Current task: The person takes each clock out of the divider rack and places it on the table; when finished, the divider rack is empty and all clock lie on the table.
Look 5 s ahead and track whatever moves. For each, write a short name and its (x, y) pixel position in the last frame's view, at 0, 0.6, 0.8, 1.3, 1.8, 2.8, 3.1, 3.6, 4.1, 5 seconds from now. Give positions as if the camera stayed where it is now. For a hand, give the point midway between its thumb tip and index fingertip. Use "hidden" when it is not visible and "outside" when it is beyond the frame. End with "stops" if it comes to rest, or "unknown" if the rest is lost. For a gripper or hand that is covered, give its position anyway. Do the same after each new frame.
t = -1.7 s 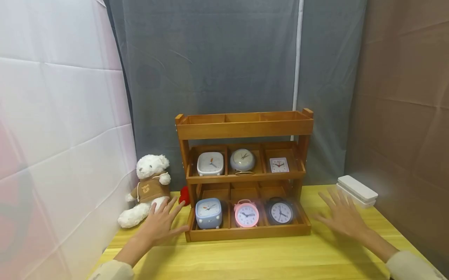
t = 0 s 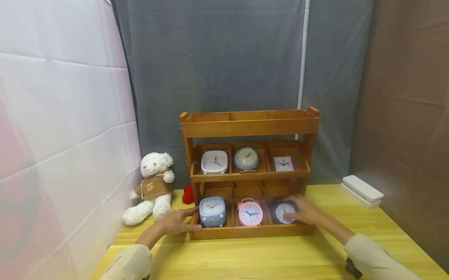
black twin-bell alarm clock: (284, 212) (283, 214) (283, 214) (290, 207) (306, 206) (324, 201) (320, 201) (315, 197) stops
right hand: (273, 207) (274, 206) (274, 205) (282, 199) (298, 197) (318, 195) (314, 195) (309, 192) (309, 191) (296, 198)

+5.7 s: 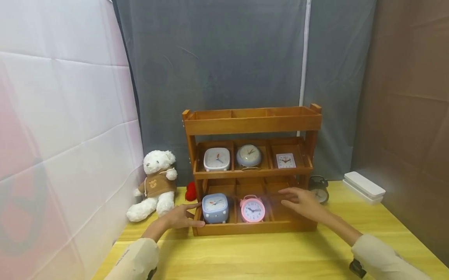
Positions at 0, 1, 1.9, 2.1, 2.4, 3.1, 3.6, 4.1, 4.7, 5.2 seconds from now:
pink twin-bell alarm clock: (253, 210) (252, 210) (251, 212) (252, 209) (258, 206) (285, 203) (303, 203) (324, 200) (340, 211) (346, 208)
right hand: (270, 197) (242, 204) (242, 204) (242, 200) (248, 197) (275, 196) (293, 195) (316, 193) (329, 203) (338, 201)

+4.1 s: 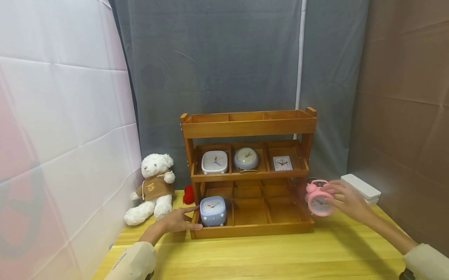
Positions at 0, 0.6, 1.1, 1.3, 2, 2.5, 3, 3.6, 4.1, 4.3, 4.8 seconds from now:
pink twin-bell alarm clock: (320, 201) (336, 212) (342, 209) (341, 205) (334, 196) stops
right hand: (312, 195) (326, 204) (335, 203) (335, 200) (328, 189) (330, 189) (325, 190) (302, 196) (279, 198) (271, 197) (251, 197)

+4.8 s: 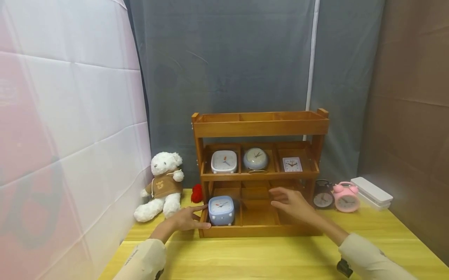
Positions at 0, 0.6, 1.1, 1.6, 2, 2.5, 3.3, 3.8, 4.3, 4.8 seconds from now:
blue rounded-square alarm clock: (221, 211) (221, 211) (221, 211) (222, 211) (223, 211) (227, 212) (263, 208) (287, 205) (312, 201) (332, 202)
right hand: (260, 197) (231, 194) (217, 196) (214, 206) (214, 206) (217, 206) (252, 202) (276, 199) (300, 196) (320, 198)

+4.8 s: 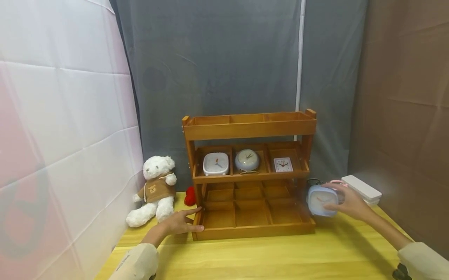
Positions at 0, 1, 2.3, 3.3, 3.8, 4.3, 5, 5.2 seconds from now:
small pale purple square clock: (283, 165) (283, 165) (283, 165) (282, 165) (283, 165) (283, 164) (295, 162) (305, 164)
right hand: (311, 197) (311, 205) (290, 161) (271, 162) (271, 161) (272, 161) (284, 159) (294, 161)

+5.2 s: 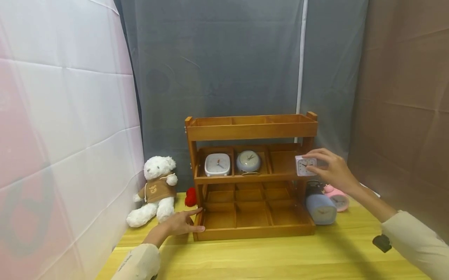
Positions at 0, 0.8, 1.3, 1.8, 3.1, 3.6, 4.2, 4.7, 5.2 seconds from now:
small pale purple square clock: (306, 166) (347, 193) (352, 211) (347, 215) stops
right hand: (296, 163) (336, 191) (339, 208) (336, 211) (312, 189) (297, 177) (266, 162) (243, 157) (236, 156)

